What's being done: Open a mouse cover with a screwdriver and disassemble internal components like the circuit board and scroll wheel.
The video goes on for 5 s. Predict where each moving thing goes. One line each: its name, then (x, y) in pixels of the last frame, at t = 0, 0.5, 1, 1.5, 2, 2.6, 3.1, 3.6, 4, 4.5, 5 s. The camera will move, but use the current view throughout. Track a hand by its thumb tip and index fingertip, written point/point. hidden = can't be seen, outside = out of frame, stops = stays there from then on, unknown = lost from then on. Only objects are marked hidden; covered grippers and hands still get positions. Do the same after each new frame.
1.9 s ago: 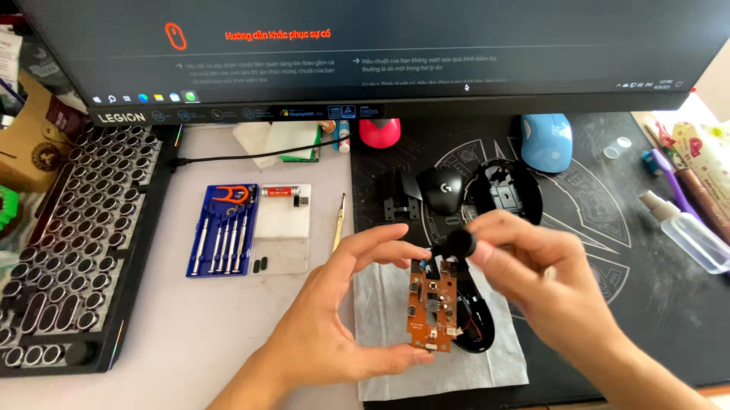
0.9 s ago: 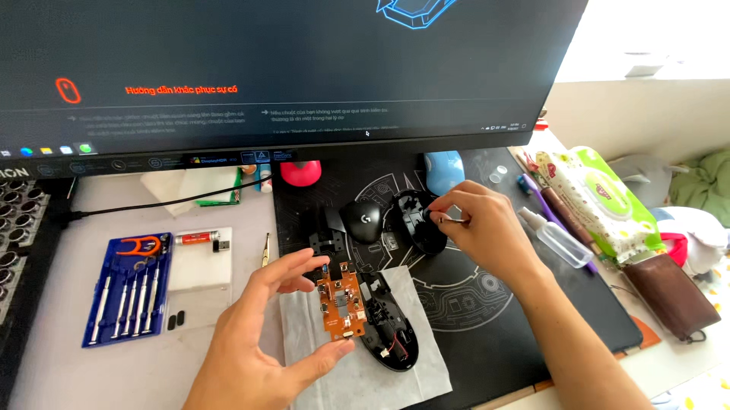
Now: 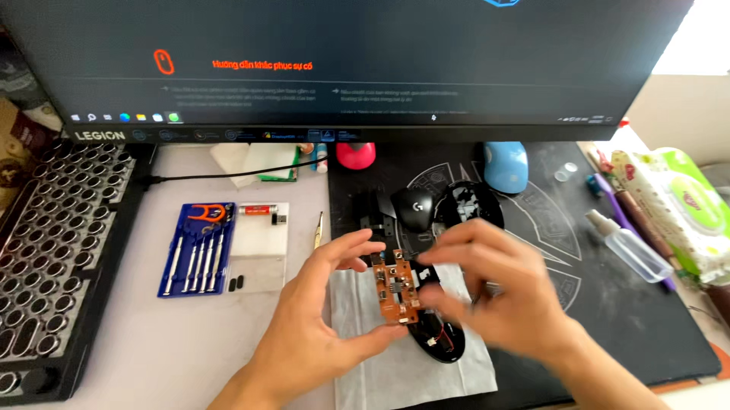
orange mouse circuit board: (396, 290) (398, 292) (491, 203) (480, 213) stops
silver precision screwdriver: (474, 300) (468, 314) hidden hidden hidden (534, 227) (510, 230) (482, 233) (457, 236) (339, 274) (181, 250)
left hand: (401, 331)/(369, 233) (400, 332)/(373, 237) (399, 321)/(370, 232) (393, 312)/(368, 234) (391, 311)/(367, 233) (390, 310)/(366, 232) (391, 312)/(367, 234) (377, 285)/(380, 272) (389, 294)/(388, 300) (349, 281)/(356, 271) (186, 256)/(183, 247)
right hand: (424, 290)/(426, 261) (413, 327)/(397, 280) (502, 231)/(497, 182) (495, 237)/(488, 185) (501, 241)/(483, 187) (494, 237)/(493, 187) (490, 243)/(484, 189) (523, 213)/(505, 198) (472, 246)/(484, 244) (413, 345)/(398, 331) (414, 323)/(409, 313)

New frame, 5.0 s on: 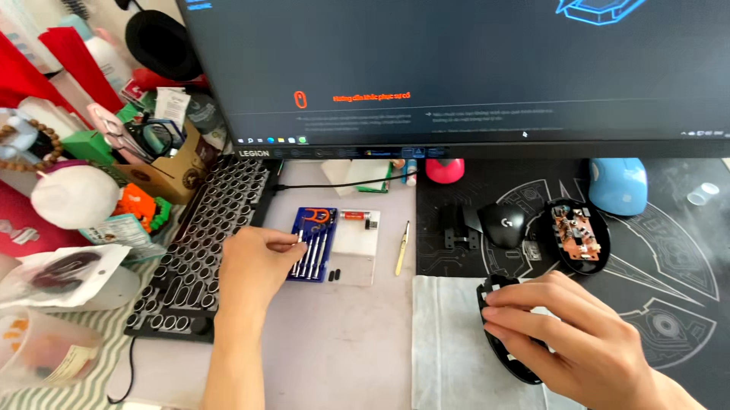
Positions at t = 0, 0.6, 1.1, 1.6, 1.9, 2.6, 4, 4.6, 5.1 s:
black mouse base with red battery wire: (508, 330) (508, 330) (518, 330) (488, 313) (494, 323) (493, 340) (495, 302) (478, 289) (446, 265)
silver precision screwdriver: (299, 241) (295, 249) (292, 255) stops
left hand: (301, 247)/(299, 240) (300, 247)/(294, 236) (457, 317)/(451, 274) (474, 319)/(495, 288) (474, 338)/(491, 288) (458, 332)/(491, 310) (494, 339)/(479, 286) (472, 319)/(466, 285) (430, 274)/(435, 251)
right hand: (493, 325)/(488, 315) (507, 310)/(507, 304) (541, 396)/(499, 288) (496, 365)/(505, 283) (489, 368)/(535, 319) outside/(560, 327) (528, 299)/(534, 301) (529, 284)/(533, 298) (526, 285)/(528, 293)

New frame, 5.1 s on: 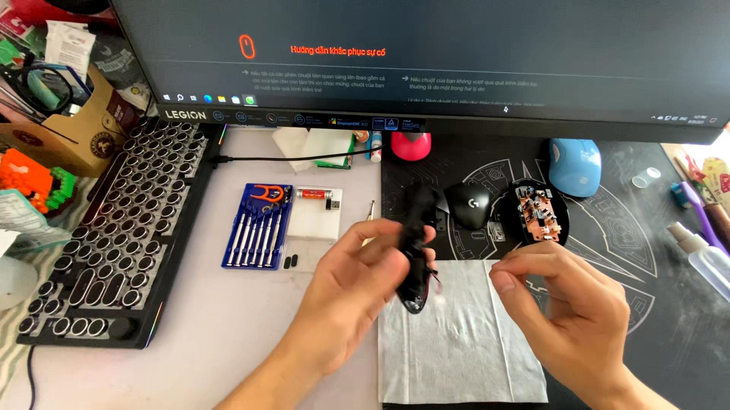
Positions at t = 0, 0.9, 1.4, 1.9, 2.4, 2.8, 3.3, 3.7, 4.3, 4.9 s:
black mouse base with red battery wire: (415, 251) (464, 304) (468, 306) (468, 306) (444, 287) (177, 187) (80, 188) (91, 181) (226, 195) (360, 276)
silver precision screwdriver: (244, 239) (244, 239) (244, 239) (244, 239) (244, 239) (244, 239) (244, 239) hidden hidden (468, 307)
left hand: (403, 264)/(407, 237) (451, 305)/(456, 280) (452, 306)/(457, 284) (454, 304)/(463, 286) (426, 271)/(435, 256) (127, 196)/(171, 159) (32, 201)/(75, 163) (47, 199)/(96, 166) (186, 196)/(237, 183) (342, 253)/(389, 270)
right hand: (499, 272)/(501, 280) (475, 291)/(479, 282) (484, 285)/(491, 292) (489, 285)/(490, 291) (497, 262)/(491, 261) (400, 275)/(386, 265) (242, 221)/(241, 225) (239, 228)/(247, 238) (361, 230)/(359, 221) (449, 306)/(465, 296)

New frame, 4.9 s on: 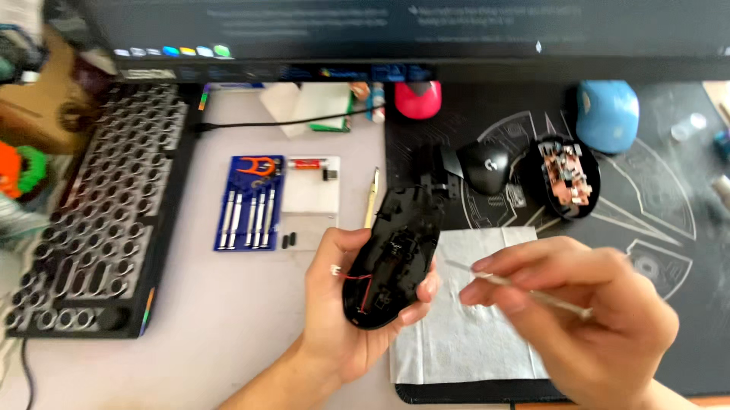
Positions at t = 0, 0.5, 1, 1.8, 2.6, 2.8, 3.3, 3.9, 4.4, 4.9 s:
black mouse base with red battery wire: (391, 257) (435, 272) (428, 272) (427, 269) (425, 276) (428, 275) (435, 280) (427, 269) (491, 257) (474, 260)
silver precision screwdriver: (519, 289) (531, 307) (518, 302) (501, 298) (490, 296) (493, 298) (513, 300) (517, 284) (619, 302) (543, 327)
left hand: (369, 232)/(425, 250) (409, 246)/(468, 274) (400, 245)/(457, 272) (394, 242)/(466, 278) (389, 257)/(464, 267) (393, 257)/(466, 270) (400, 248)/(481, 281) (394, 250)/(453, 241) (487, 299)/(439, 202) (502, 307)/(427, 235)
right hand: (502, 291)/(523, 279) (534, 297)/(532, 287) (510, 293)/(513, 286) (506, 294)/(494, 288) (510, 299)/(486, 303) (510, 299)/(482, 307) (521, 297)/(512, 288) (541, 284)/(524, 279) (646, 306)/(626, 291) (530, 314)/(551, 300)

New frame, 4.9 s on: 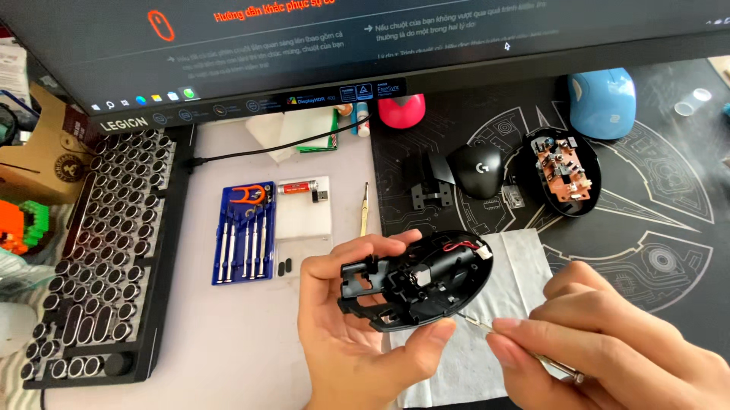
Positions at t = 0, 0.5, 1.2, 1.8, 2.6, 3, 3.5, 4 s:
black mouse base with red battery wire: (417, 280) (413, 282) (416, 284) (422, 287) (443, 289) (431, 279) (418, 258) (416, 259)
silver precision screwdriver: (508, 339) (496, 337) (483, 337) (484, 335) (523, 250) (538, 204) (551, 164) hidden
left hand: (448, 328)/(370, 257) (446, 324)/(363, 260) (449, 326)/(368, 266) (449, 329)/(375, 264) (435, 337)/(420, 230) (401, 284)/(432, 236) (382, 257)/(427, 229) (373, 253)/(428, 226)
right hand: (485, 330)/(502, 315) (475, 319)/(491, 315) (464, 320)/(490, 336) (473, 324)/(494, 330) (494, 264)/(481, 253) (555, 178)/(556, 194) (529, 166)/(570, 189) (517, 192)/(511, 194)

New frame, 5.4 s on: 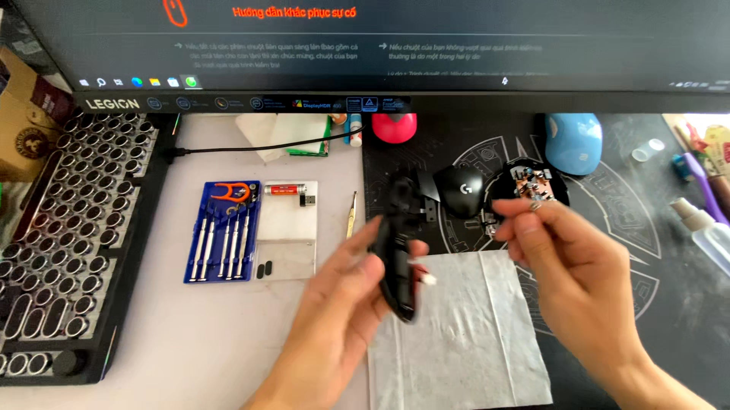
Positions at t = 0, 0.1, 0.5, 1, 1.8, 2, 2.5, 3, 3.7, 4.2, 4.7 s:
black mouse base with red battery wire: (398, 248) (373, 238) (353, 244) (380, 246) (417, 294) (430, 283) (438, 294) (442, 303) (466, 305) (479, 317) (456, 315)
silver precision screwdriver: (532, 207) (555, 194) (650, 166) (660, 162) (493, 244) (491, 242) (506, 242) hidden hidden (545, 282) (539, 226)
left hand: (370, 259)/(391, 219) (350, 247)/(371, 219) (329, 255)/(359, 226) (351, 256)/(375, 232) (371, 249)/(415, 293) (370, 249)/(424, 282) (370, 251)/(429, 269) (366, 254)/(428, 272) (389, 284)/(438, 262) (395, 288)/(450, 274) (419, 308)/(477, 276)
right hand: (524, 221)/(498, 214) (541, 209)/(517, 199) (635, 168)/(613, 160) (644, 165)/(620, 156) (493, 279)/(479, 265) (504, 257)/(487, 273) (506, 253)/(516, 299) (510, 257)/(513, 307) (554, 252)/(522, 301) (592, 288)/(522, 314) (549, 232)/(508, 219)

